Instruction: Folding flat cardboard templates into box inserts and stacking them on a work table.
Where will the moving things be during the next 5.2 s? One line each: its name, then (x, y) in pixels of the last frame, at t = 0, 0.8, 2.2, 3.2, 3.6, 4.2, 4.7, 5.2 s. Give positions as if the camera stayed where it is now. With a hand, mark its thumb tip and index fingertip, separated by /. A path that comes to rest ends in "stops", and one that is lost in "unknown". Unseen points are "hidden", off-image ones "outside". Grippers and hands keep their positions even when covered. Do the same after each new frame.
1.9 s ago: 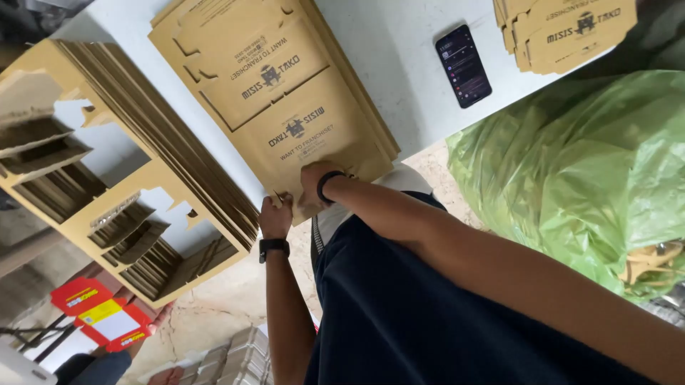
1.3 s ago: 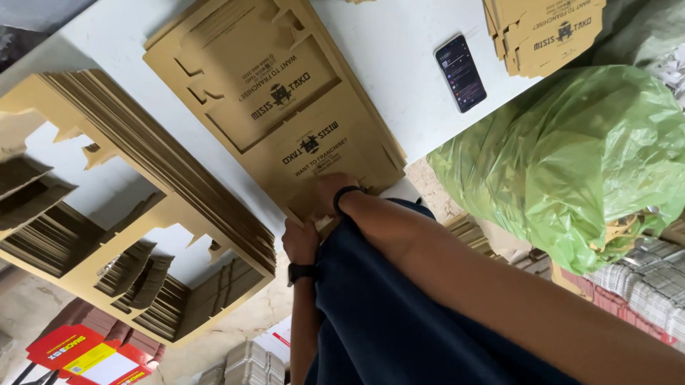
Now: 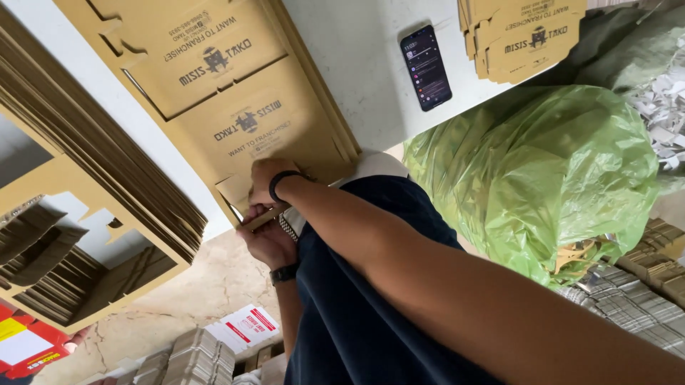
brown die-cut cardboard sheet frames: (233, 91) (227, 99) (232, 106) (240, 111) (244, 110) (233, 105) (229, 100) (240, 101)
left hand: (233, 225)/(247, 218) (236, 223)/(252, 222) (313, 173)/(269, 152) (198, 161)/(197, 164) (212, 156)/(214, 165) (190, 134)/(192, 150) (216, 164)/(201, 162) (214, 173)/(202, 170)
right hand: (250, 205)/(261, 192) (277, 202)/(289, 185) (342, 166)/(345, 172) (289, 164)/(311, 164) (213, 166)/(244, 178) (211, 152)/(233, 170) (217, 153)/(238, 161) (216, 183)/(236, 188)

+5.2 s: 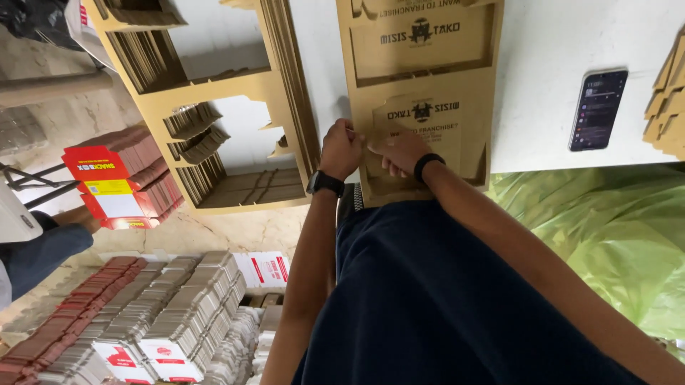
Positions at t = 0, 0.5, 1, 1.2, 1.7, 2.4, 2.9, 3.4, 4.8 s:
left hand: (362, 136)/(352, 129) (363, 140)/(356, 136) (367, 161)/(357, 159) (367, 165)/(360, 163) (381, 158)/(372, 168) (375, 159)/(369, 170) (372, 143)/(360, 150) (376, 149)/(362, 145) (394, 105)/(393, 102)
right hand: (372, 147)/(380, 157) (374, 138)/(380, 154) (368, 141)/(384, 155) (370, 143)/(385, 155) (366, 141)/(382, 154) (374, 141)/(389, 152) (384, 166)/(394, 174) (390, 162)/(398, 172) (381, 121)/(389, 134)

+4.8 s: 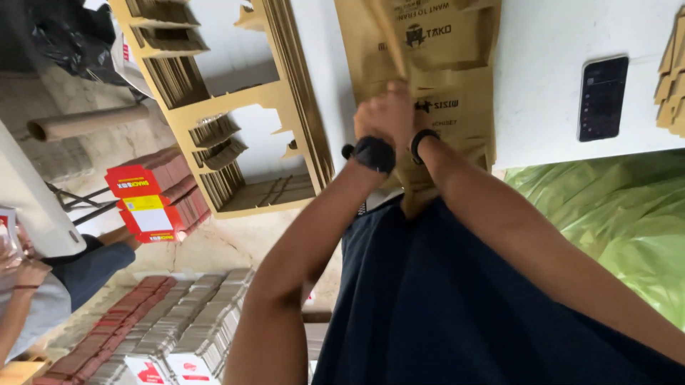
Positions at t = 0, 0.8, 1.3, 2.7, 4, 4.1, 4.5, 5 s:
brown die-cut cardboard sheet frames: (423, 77) (415, 80) (411, 80) stops
left hand: (394, 105)/(394, 103) (367, 130)/(355, 127) (364, 135)/(354, 128) (459, 92)/(393, 67) (470, 110)/(398, 82) (467, 113)/(398, 83) (455, 105)/(400, 83) (464, 109)/(400, 78)
right hand: (389, 131)/(398, 142) (479, 112)/(492, 96) (464, 99)/(475, 99) (453, 89)/(470, 101) (468, 125)/(478, 118) (466, 127)/(477, 119) (468, 133)/(476, 135) (461, 134)/(477, 132)

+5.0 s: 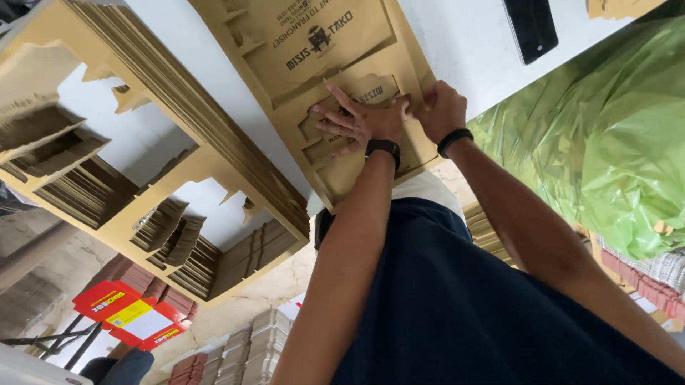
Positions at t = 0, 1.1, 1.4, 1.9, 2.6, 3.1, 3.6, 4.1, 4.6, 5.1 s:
brown die-cut cardboard sheet frames: (334, 77) (338, 77) (341, 73) (339, 70) (341, 76) (339, 77) (340, 80) (341, 76) (346, 70) (337, 65)
left hand: (404, 88)/(325, 86) (427, 126)/(361, 78) (398, 119)/(352, 83) (395, 98)/(345, 84) (386, 96)/(340, 87) (389, 91)/(336, 85) (378, 87)/(329, 87) (377, 94)/(330, 82) (313, 109)/(278, 73) (303, 107)/(272, 75)
right hand: (411, 109)/(426, 101) (429, 135)/(437, 122) (421, 118)/(434, 124) (419, 97)/(414, 113) (402, 94)/(424, 80) (399, 93)/(414, 82) (413, 76)/(405, 100) (411, 80)/(400, 91) (423, 77)/(423, 93) (420, 75)/(422, 89)

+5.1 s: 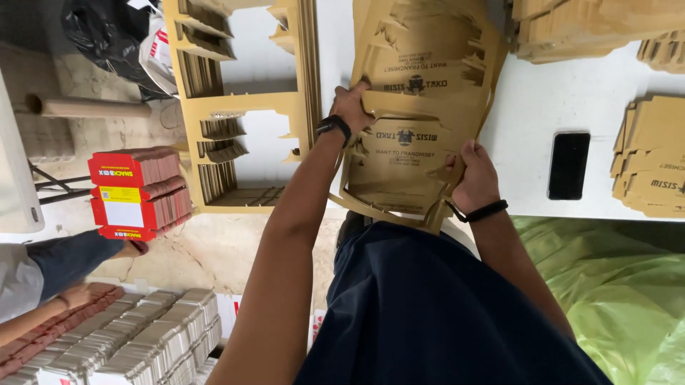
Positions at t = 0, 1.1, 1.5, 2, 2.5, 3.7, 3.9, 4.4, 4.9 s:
brown die-cut cardboard sheet frames: (417, 105) (440, 67) (536, 69) (498, 83) (453, 100) (154, 101) (163, 124) (151, 94) (266, 106)
left hand: (374, 122)/(369, 89) (390, 61)/(408, 28) (437, 62)/(495, 9) unknown
right hand: (469, 139)/(465, 150) (505, 128)/(503, 135) (595, 139)/(607, 115) (553, 166)/(562, 158) (605, 178)/(674, 140) (259, 109)/(249, 64) (255, 142)/(254, 99) (239, 113)/(228, 60) (305, 122)/(314, 96)

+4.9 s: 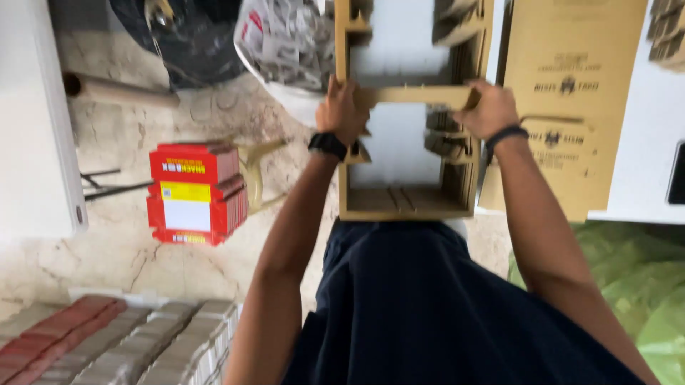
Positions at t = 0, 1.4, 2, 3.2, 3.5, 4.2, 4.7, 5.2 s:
thick stack of hollow cardboard frames: (412, 102) (423, 97) (427, 99) (414, 94) (414, 92) (406, 88) stops
bunch of printed Misis Tako box blanks: (550, 166) (550, 166) (550, 166) (550, 166) (550, 166) (543, 168) (554, 170) outside
left hand: (364, 116)/(358, 90) (361, 114)/(356, 89) (362, 113)/(358, 91) (328, 145)/(340, 133) (333, 150)/(343, 141) (298, 147)/(303, 139) (468, 162)/(457, 144) outside
right hand: (455, 114)/(467, 87) outside outside (481, 132)/(469, 145) (488, 141)/(468, 143) (558, 208)/(578, 222) (571, 203)/(570, 207) outside

